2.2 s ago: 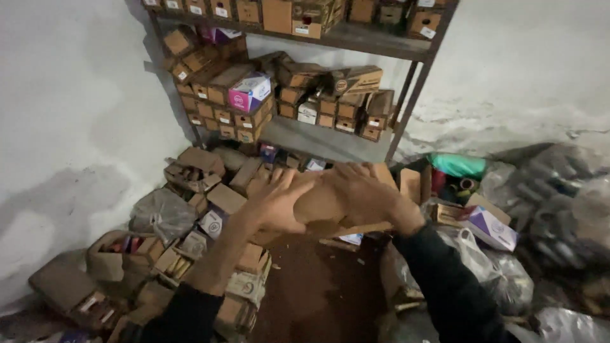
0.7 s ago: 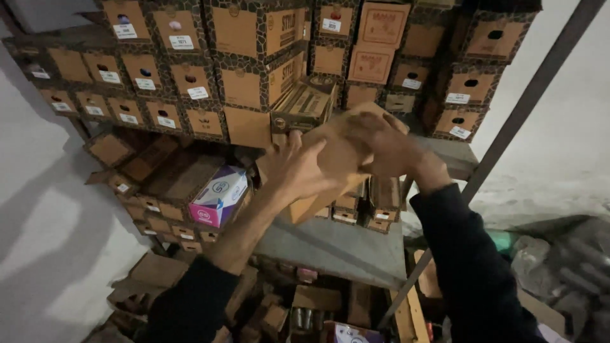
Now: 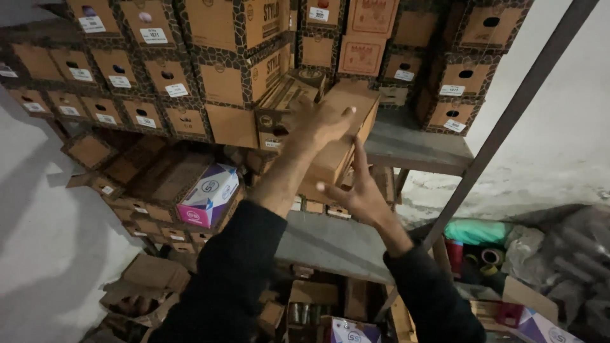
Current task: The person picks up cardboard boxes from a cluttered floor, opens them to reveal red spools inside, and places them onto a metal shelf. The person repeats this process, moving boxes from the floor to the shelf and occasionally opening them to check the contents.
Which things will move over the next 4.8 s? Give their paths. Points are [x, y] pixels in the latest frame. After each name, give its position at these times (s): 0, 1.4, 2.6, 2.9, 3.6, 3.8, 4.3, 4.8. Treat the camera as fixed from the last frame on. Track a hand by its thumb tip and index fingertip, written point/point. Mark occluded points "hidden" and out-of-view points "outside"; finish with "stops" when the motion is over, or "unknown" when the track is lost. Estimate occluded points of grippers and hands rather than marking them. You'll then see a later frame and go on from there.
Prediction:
plain brown cardboard box: [334, 141] [323, 87] [284, 75] [286, 74] stops
left hand: [353, 108]/[332, 116] [328, 90]/[312, 60] [299, 143]/[290, 104] [297, 145]/[292, 104] [284, 157]/[291, 111] [289, 154]/[289, 112] [294, 156]/[286, 117] [308, 191]/[303, 169]
right hand: [317, 187]/[357, 132] [308, 116]/[335, 66] [284, 115]/[307, 86] [291, 113]/[311, 92] [295, 120]/[313, 103] [298, 115]/[311, 103] [307, 154]/[313, 118] [346, 196]/[350, 168]

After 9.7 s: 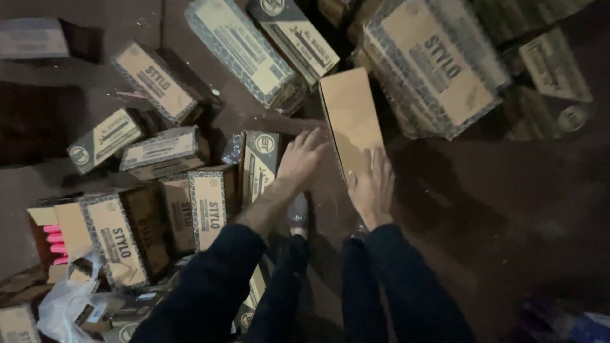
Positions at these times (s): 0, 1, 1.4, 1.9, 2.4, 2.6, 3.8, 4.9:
plain brown cardboard box of red spools: [353, 124] [346, 128] [350, 158] [359, 157] [355, 156] [356, 156] [362, 151] [366, 153]
left hand: [317, 160]/[326, 145] [332, 151]/[335, 147] [337, 170]/[340, 155] [333, 177]/[349, 141] [332, 164]/[347, 140] [333, 164]/[345, 145] [330, 130]/[316, 127] [332, 131]/[318, 129]
right hand: [352, 174]/[367, 151] [346, 181]/[366, 145] [377, 186]/[359, 148] [376, 181]/[371, 146] [372, 181]/[367, 144] [370, 180]/[367, 149] [409, 173]/[418, 169] [411, 173]/[417, 154]

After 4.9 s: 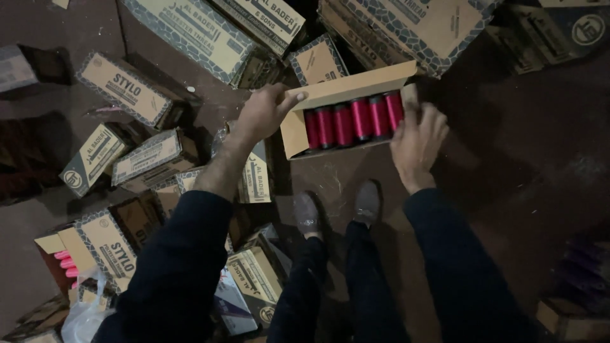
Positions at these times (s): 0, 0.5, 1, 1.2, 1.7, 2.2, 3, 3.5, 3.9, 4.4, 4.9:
plain brown cardboard box of red spools: [351, 115] [350, 122] [347, 122] [348, 126] [342, 197] hidden hidden hidden hidden hidden hidden
left hand: [302, 95]/[289, 97] [315, 130]/[314, 99] [327, 162]/[341, 110] [324, 163]/[343, 117] [326, 263]/[321, 175] unknown
right hand: [404, 127]/[407, 103] [373, 137]/[377, 127] [368, 151]/[408, 137] [370, 153]/[411, 146] [390, 200]/[361, 196] unknown

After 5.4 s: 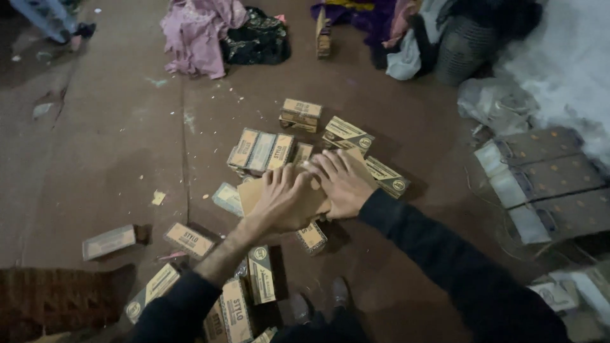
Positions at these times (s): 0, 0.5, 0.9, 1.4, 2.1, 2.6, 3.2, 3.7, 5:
plain brown cardboard box of red spools: [305, 191] [368, 212] [465, 248] outside outside outside hidden hidden hidden
left hand: [309, 220]/[309, 177] [354, 247]/[372, 199] [431, 261]/[476, 230] outside outside outside unknown
right hand: [322, 220]/[311, 167] [372, 244]/[375, 193] [458, 283]/[489, 248] outside outside outside unknown

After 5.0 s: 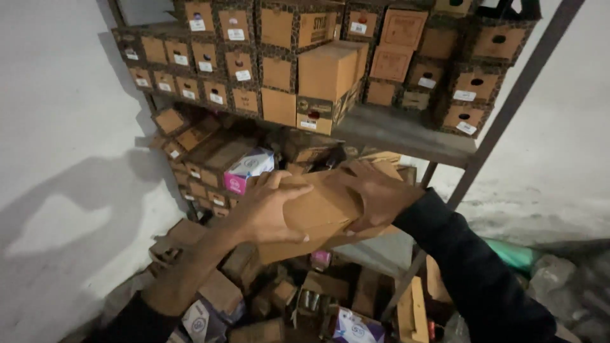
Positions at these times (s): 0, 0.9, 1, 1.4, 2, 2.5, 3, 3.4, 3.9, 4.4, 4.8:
plain brown cardboard box of red spools: [326, 212] [313, 53] [313, 46] [307, 32] [303, 24] [311, 25] [322, 27] [327, 29] [329, 30] [331, 51] [332, 53]
left hand: [308, 242]/[310, 193] [306, 72]/[302, 22] [306, 63]/[299, 16] [308, 33]/[280, 19] [327, 10]/outside [308, 83]/[306, 48] [321, 84]/[320, 50] [326, 91]/[323, 57] [321, 91]/[325, 56] [324, 82]/[325, 47] [321, 78]/[324, 46]
right hand: [342, 235]/[329, 182] [343, 60]/[338, 9] [340, 56]/[338, 16] [313, 36]/[331, 11] [305, 58]/[334, 5] [311, 62]/[317, 32] [322, 59]/[332, 31] [324, 71]/[334, 45] [340, 90]/[334, 50] [320, 88]/[328, 47] [316, 71]/[324, 38]

